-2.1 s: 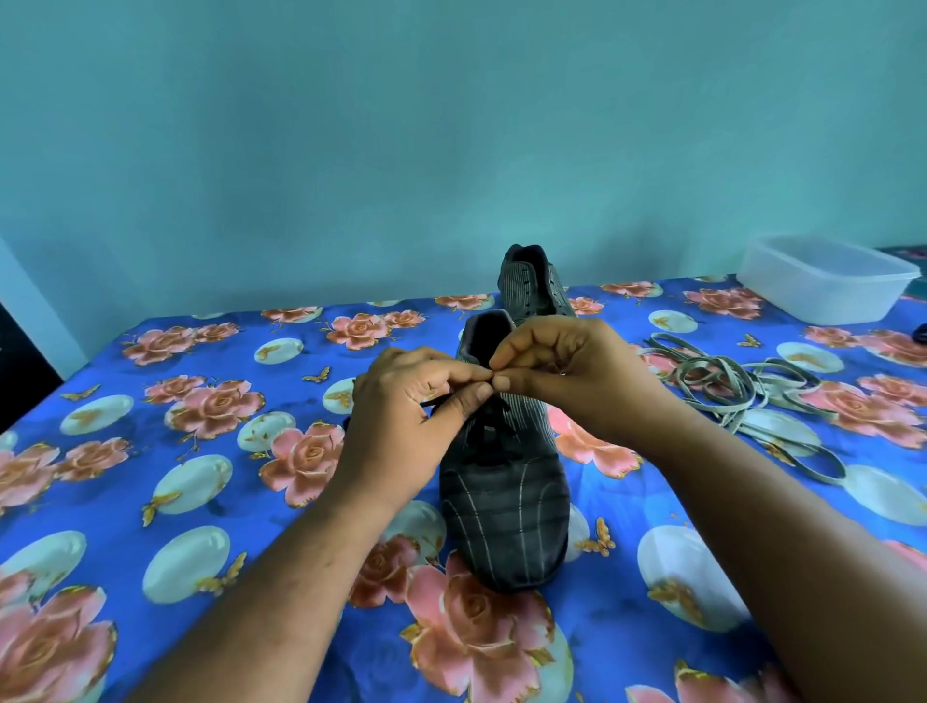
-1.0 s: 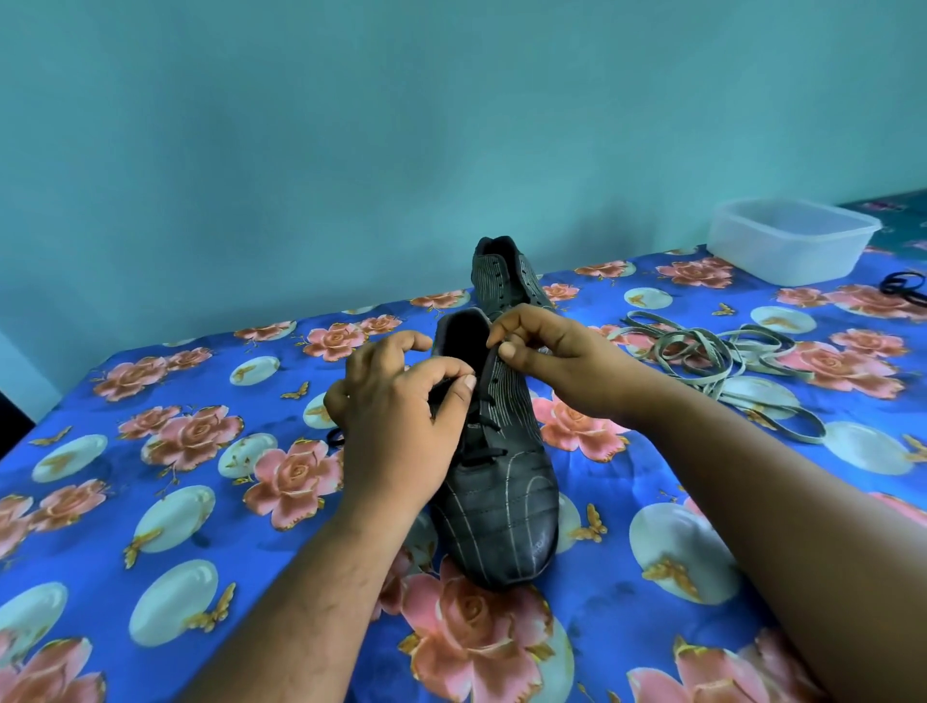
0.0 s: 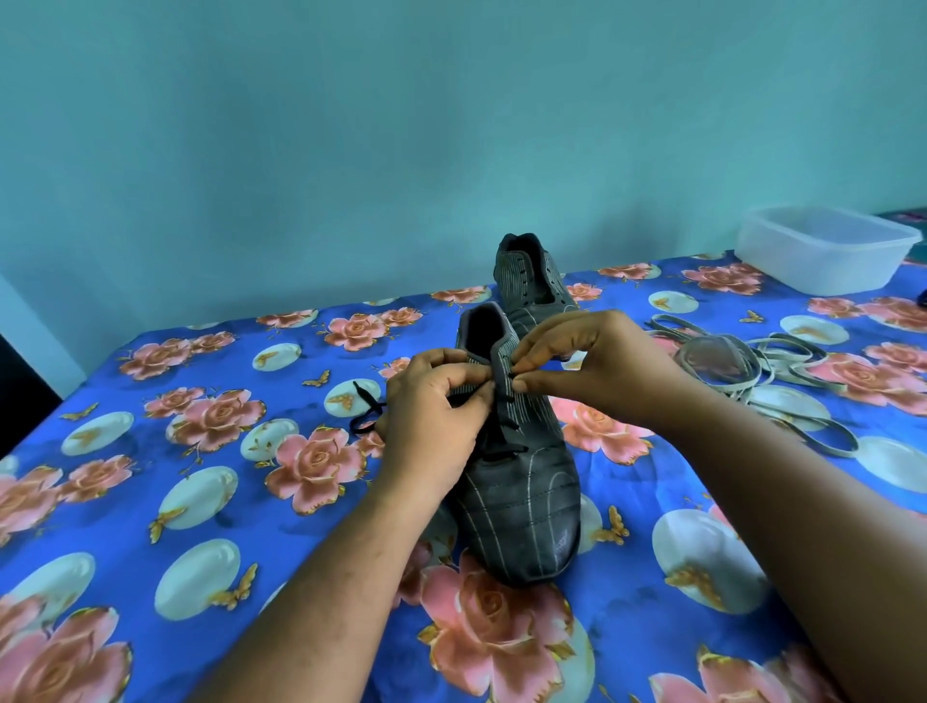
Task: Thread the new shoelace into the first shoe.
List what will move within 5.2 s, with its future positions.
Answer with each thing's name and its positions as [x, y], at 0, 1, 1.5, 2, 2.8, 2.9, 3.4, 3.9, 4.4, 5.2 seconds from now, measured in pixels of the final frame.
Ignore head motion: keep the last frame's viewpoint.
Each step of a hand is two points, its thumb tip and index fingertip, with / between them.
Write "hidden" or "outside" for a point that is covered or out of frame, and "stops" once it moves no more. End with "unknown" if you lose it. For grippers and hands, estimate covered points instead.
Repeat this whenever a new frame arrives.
left hand: [496, 376]/[503, 359] [487, 403]/[487, 351] [500, 420]/[484, 348] [502, 421]/[485, 348] [453, 410]/[455, 411] [452, 404]/[454, 407] [455, 392]/[446, 399] [487, 388]/[480, 396] [497, 383]/[501, 357] [491, 377]/[487, 375]
right hand: [517, 386]/[521, 375] [548, 348]/[546, 358] [590, 298]/[596, 315] [522, 375]/[533, 373] [530, 372]/[534, 366] [537, 359]/[542, 357] [545, 356]/[547, 351] [525, 370]/[533, 371] [522, 360]/[505, 349] [521, 377]/[523, 371]

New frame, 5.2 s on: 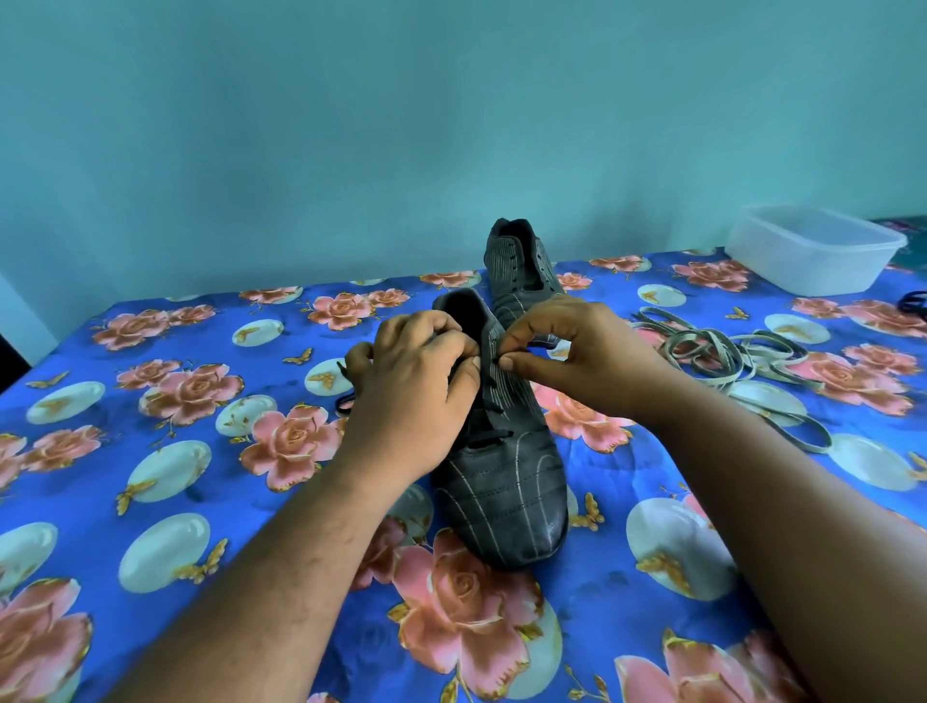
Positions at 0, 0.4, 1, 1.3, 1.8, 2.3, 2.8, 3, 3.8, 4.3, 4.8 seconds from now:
left hand: [474, 360]/[471, 358] [475, 366]/[475, 359] [469, 359]/[468, 355] [471, 357]/[472, 365] [447, 387]/[439, 396] [426, 374]/[419, 391] [406, 380]/[404, 390] [378, 389]/[382, 394] [435, 359]/[453, 330] [434, 361]/[443, 340] [435, 362]/[443, 342]
right hand: [505, 361]/[507, 355] [496, 356]/[503, 360] [490, 351]/[502, 355] [490, 350]/[501, 372] [506, 339]/[521, 362] [510, 340]/[534, 355] [538, 330]/[556, 336] [548, 330]/[556, 336] [591, 385]/[594, 388] [563, 318]/[574, 338] [591, 298]/[598, 319]

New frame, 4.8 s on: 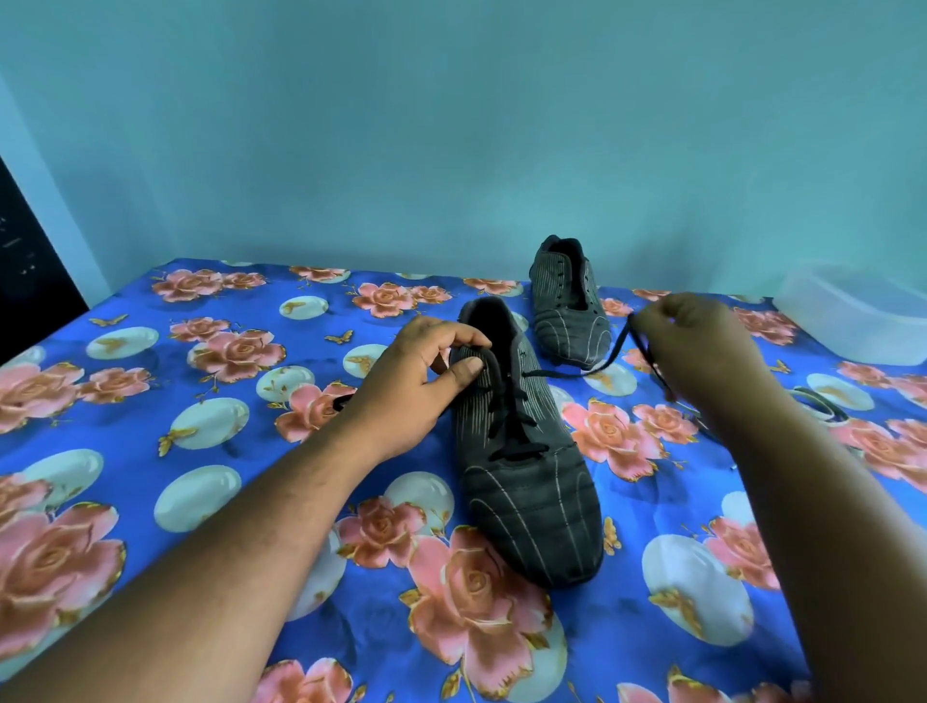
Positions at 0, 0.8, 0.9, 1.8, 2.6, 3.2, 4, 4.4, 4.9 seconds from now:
black shoelace: [521, 394] [519, 398] [520, 398] [501, 399] [503, 402] [505, 402] [510, 404] [491, 393] [506, 406]
left hand: [477, 363]/[488, 345] [475, 364]/[490, 346] [477, 363]/[489, 344] [477, 366]/[484, 344] [479, 376]/[483, 358] [480, 366]/[480, 365] [481, 363]/[479, 365] [406, 312]/[415, 325] [467, 361]/[464, 363]
right hand: [639, 326]/[644, 348] [595, 359]/[590, 367] [609, 323]/[601, 333] [503, 359]/[499, 356] [496, 365]/[496, 358] [502, 363]/[499, 366] [526, 357]/[510, 341] stops

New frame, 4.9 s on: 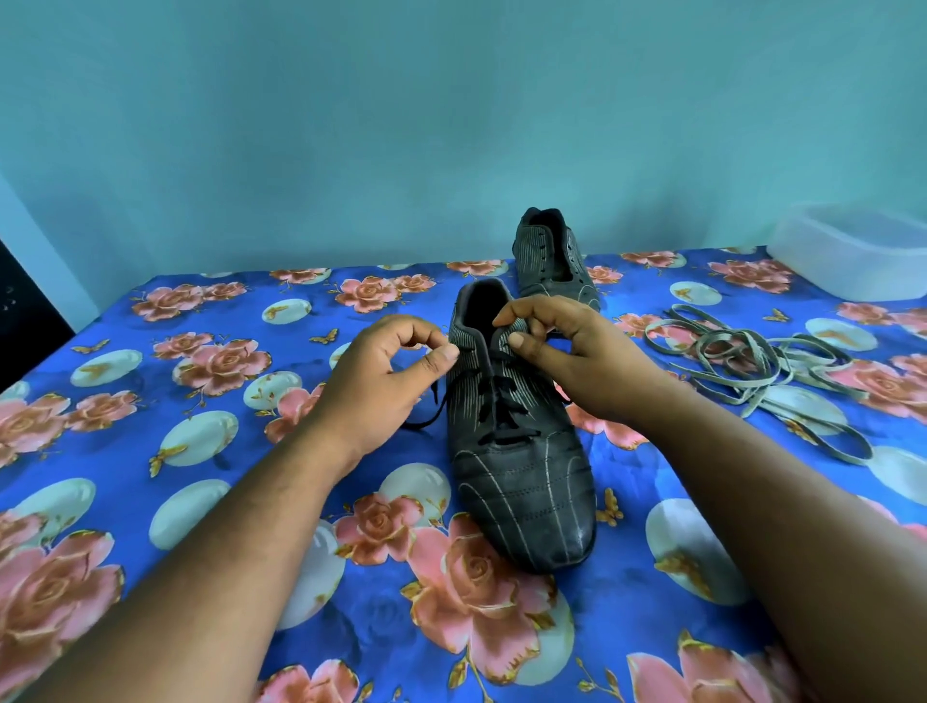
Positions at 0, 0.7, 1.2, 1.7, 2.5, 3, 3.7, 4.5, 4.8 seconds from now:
black shoelace: [494, 387] [493, 384] [476, 377] [495, 390] [487, 385] [492, 386] [472, 377] [474, 377] [455, 369]
left hand: [449, 346]/[446, 348] [466, 351]/[454, 341] [360, 314]/[355, 320] [462, 339]/[455, 353] [462, 342]/[464, 366] [466, 349]/[459, 355] [354, 345]/[360, 349] [448, 378]/[413, 390] [455, 388]/[433, 401]
right hand: [511, 339]/[497, 326] [511, 337]/[497, 324] [510, 338]/[496, 323] [493, 354]/[481, 332] [484, 343]/[476, 336] [485, 348]/[478, 338] [491, 345]/[482, 336] [503, 318]/[492, 320] [468, 359]/[463, 341]

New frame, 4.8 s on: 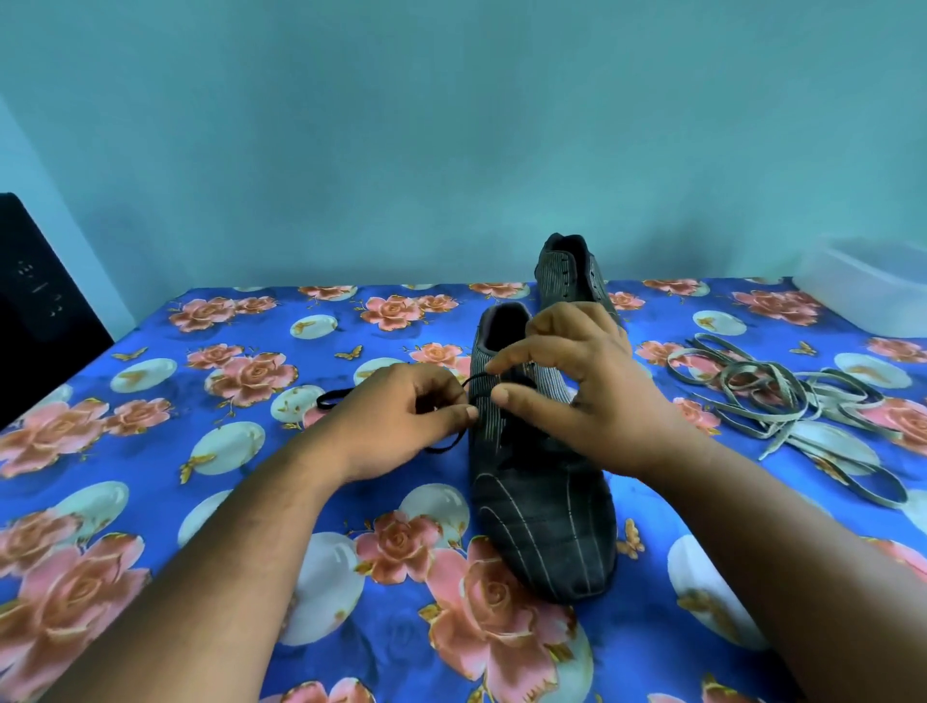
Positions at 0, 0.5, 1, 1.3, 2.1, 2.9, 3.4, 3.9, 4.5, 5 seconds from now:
black shoelace: [478, 391] [483, 371] [532, 359] [525, 380] [512, 385] [520, 386] [516, 381] [520, 399] [521, 409] [513, 406]
left hand: [477, 410]/[456, 422] [478, 356]/[484, 367] [516, 399]/[505, 401] [512, 394]/[495, 407] [482, 347]/[512, 348] [515, 370]/[514, 322] [521, 364]/[524, 345] [521, 351]/[523, 350] [527, 353]/[531, 351] [509, 358]/[520, 357]
right hand: [494, 383]/[488, 365] [495, 367]/[498, 363] [645, 255]/[640, 267] [710, 273]/[699, 287] [545, 368]/[540, 352] [536, 367]/[531, 353] [537, 366]/[534, 356] [545, 356]/[519, 337] [549, 363]/[532, 345] [531, 368]/[532, 361]

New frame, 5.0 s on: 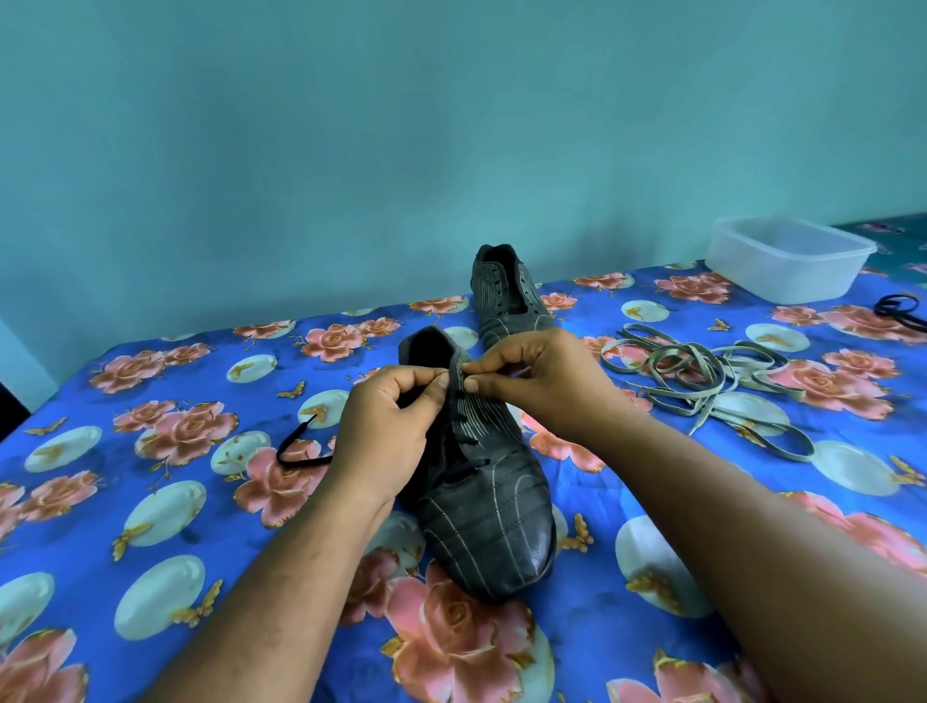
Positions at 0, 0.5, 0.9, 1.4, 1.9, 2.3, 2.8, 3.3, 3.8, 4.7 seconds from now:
black shoelace: [455, 423] [455, 425] [459, 424] [459, 420] [464, 408] [462, 416] [461, 411] [463, 417] [459, 413] [509, 556]
left hand: [445, 376]/[456, 374] [453, 370]/[449, 368] [445, 371]/[450, 374] [434, 367]/[447, 371] [395, 385]/[407, 407] [404, 391]/[412, 404] [389, 386]/[395, 405] [401, 394]/[407, 405] [396, 390]/[395, 401] [535, 679]/[526, 647]
right hand: [466, 383]/[467, 376] [470, 383]/[469, 379] [472, 383]/[471, 377] [483, 375]/[479, 378] [621, 293]/[612, 294] [485, 386]/[487, 372] [549, 321]/[558, 330] [496, 370]/[498, 368] [500, 351]/[521, 361] [546, 622]/[527, 573]

